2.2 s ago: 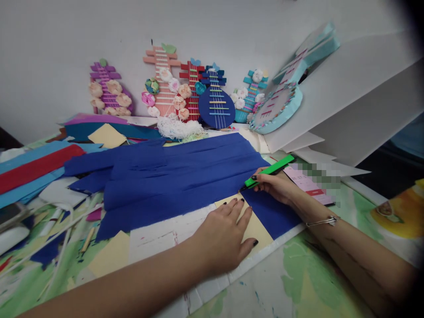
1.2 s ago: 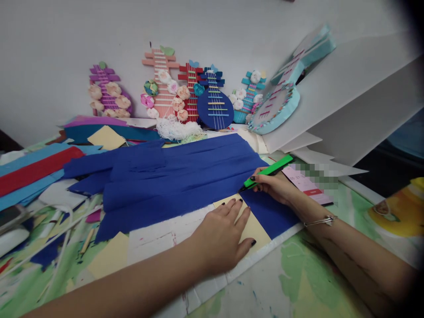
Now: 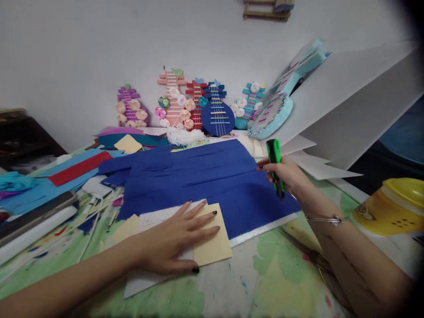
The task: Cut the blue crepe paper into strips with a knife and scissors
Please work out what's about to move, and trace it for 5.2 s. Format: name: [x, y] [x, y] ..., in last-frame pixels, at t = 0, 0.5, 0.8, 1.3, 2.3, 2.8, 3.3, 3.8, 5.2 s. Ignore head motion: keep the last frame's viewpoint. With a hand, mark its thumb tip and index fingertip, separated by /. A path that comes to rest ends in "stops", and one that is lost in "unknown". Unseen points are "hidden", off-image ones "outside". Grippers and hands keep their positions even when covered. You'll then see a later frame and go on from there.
green utility knife: [276, 167] [279, 176] [278, 176] [276, 174] [293, 164] [290, 165] [286, 165] [282, 164] [290, 159]
pale yellow paper template: [209, 237] [196, 240] [172, 240] [164, 233] stops
left hand: [197, 268]/[221, 231] [207, 272]/[214, 241] [201, 248]/[192, 245] [226, 227]/[227, 228] [247, 224]/[240, 230] [239, 211]/[240, 217] [228, 195]/[223, 187] [221, 188]/[223, 184] [210, 195]/[216, 189]
right hand: [262, 169]/[261, 164] [270, 184]/[271, 179] [268, 183]/[270, 178] [265, 182]/[266, 175] [272, 162]/[284, 162] [271, 159]/[284, 160] [268, 160]/[278, 160] [265, 158]/[273, 157] [272, 151]/[279, 152]

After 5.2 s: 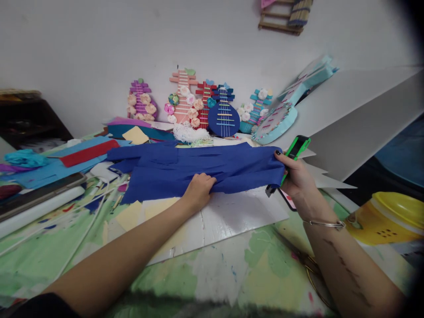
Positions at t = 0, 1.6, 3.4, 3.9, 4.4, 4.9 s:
green utility knife: [289, 163] hidden [273, 186] [267, 187] stops
large blue crepe paper sheet: [197, 169] [201, 177] [192, 170] [182, 172] [182, 172] [182, 160]
gold scissors: [306, 259] [306, 259] [306, 259] [306, 259] [310, 271] [278, 267]
left hand: [210, 191]/[216, 185] [173, 186]/[186, 175] [210, 189]/[214, 185] [214, 250]/[219, 229] [210, 225]/[215, 227] [220, 220]/[219, 226]

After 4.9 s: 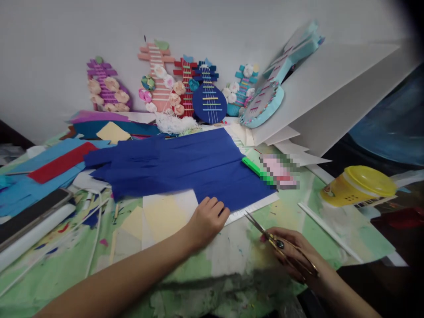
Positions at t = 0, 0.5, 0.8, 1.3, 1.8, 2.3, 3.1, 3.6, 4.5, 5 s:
large blue crepe paper sheet: [179, 163] [186, 158] stops
gold scissors: [277, 244] [253, 235] [251, 231] [250, 232] [250, 234] [249, 234] [249, 231] stops
right hand: [269, 238]/[263, 243] [243, 222]/[242, 232] [239, 223]/[239, 228] [237, 225]/[239, 227] [236, 227]/[237, 228] [235, 226]/[239, 229] [236, 222]/[238, 227] stops

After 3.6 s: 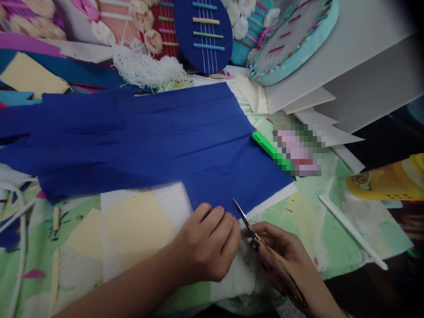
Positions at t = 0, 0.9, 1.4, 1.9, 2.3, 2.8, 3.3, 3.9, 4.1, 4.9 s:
gold scissors: [262, 245] [260, 240] [259, 240] [259, 239] [258, 235] [253, 228] [253, 227] [252, 226] [252, 226] [251, 220]
right hand: [250, 244]/[246, 235] [246, 237]/[246, 234] [246, 239]/[243, 232] [243, 238]/[244, 231] [243, 236]/[244, 230] [237, 231]/[242, 227] [237, 229]/[240, 225] [236, 229]/[241, 221] [238, 228]/[242, 225] [239, 220]/[241, 219]

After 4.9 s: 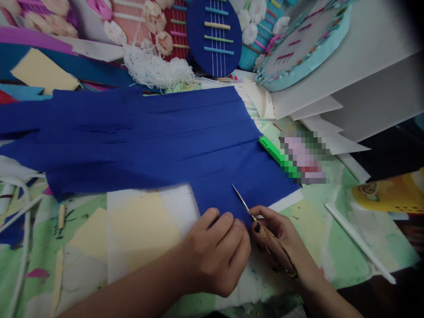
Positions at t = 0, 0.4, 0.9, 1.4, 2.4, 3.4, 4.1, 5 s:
gold scissors: [260, 227] [261, 227] [259, 224] [257, 225] [256, 215] [257, 214] [253, 211] [251, 205]
right hand: [249, 226]/[249, 225] [252, 225]/[250, 224] [251, 224]/[249, 221] [243, 228]/[246, 218] [248, 212]/[245, 210] [246, 211]/[244, 207] [244, 210]/[242, 205] [240, 200]/[243, 208]

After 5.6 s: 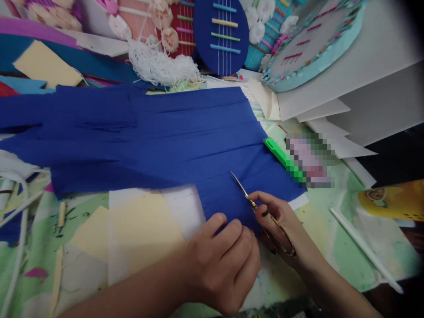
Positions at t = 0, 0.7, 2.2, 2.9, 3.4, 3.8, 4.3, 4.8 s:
large blue crepe paper sheet: [162, 142] [163, 143] [163, 143] [163, 143] [164, 142] [182, 142] stops
gold scissors: [258, 209] [256, 210] [256, 206] [254, 207] [257, 209] [288, 221] [272, 232] [275, 232]
small blue crepe paper piece: hidden hidden hidden hidden [223, 201] [219, 202] [200, 157] [201, 162]
left hand: [251, 259]/[255, 242] [251, 259]/[255, 242] [253, 259]/[256, 244] [252, 259]/[255, 244] [250, 258]/[255, 242] [236, 199]/[240, 201] [200, 136]/[201, 137] [214, 146]/[212, 130]
right hand: [248, 206]/[248, 211] [245, 206]/[245, 206] [247, 202]/[246, 206] [239, 208]/[243, 206] [243, 207]/[248, 210] [277, 231]/[278, 209] [278, 247]/[272, 220] [283, 249]/[275, 224]

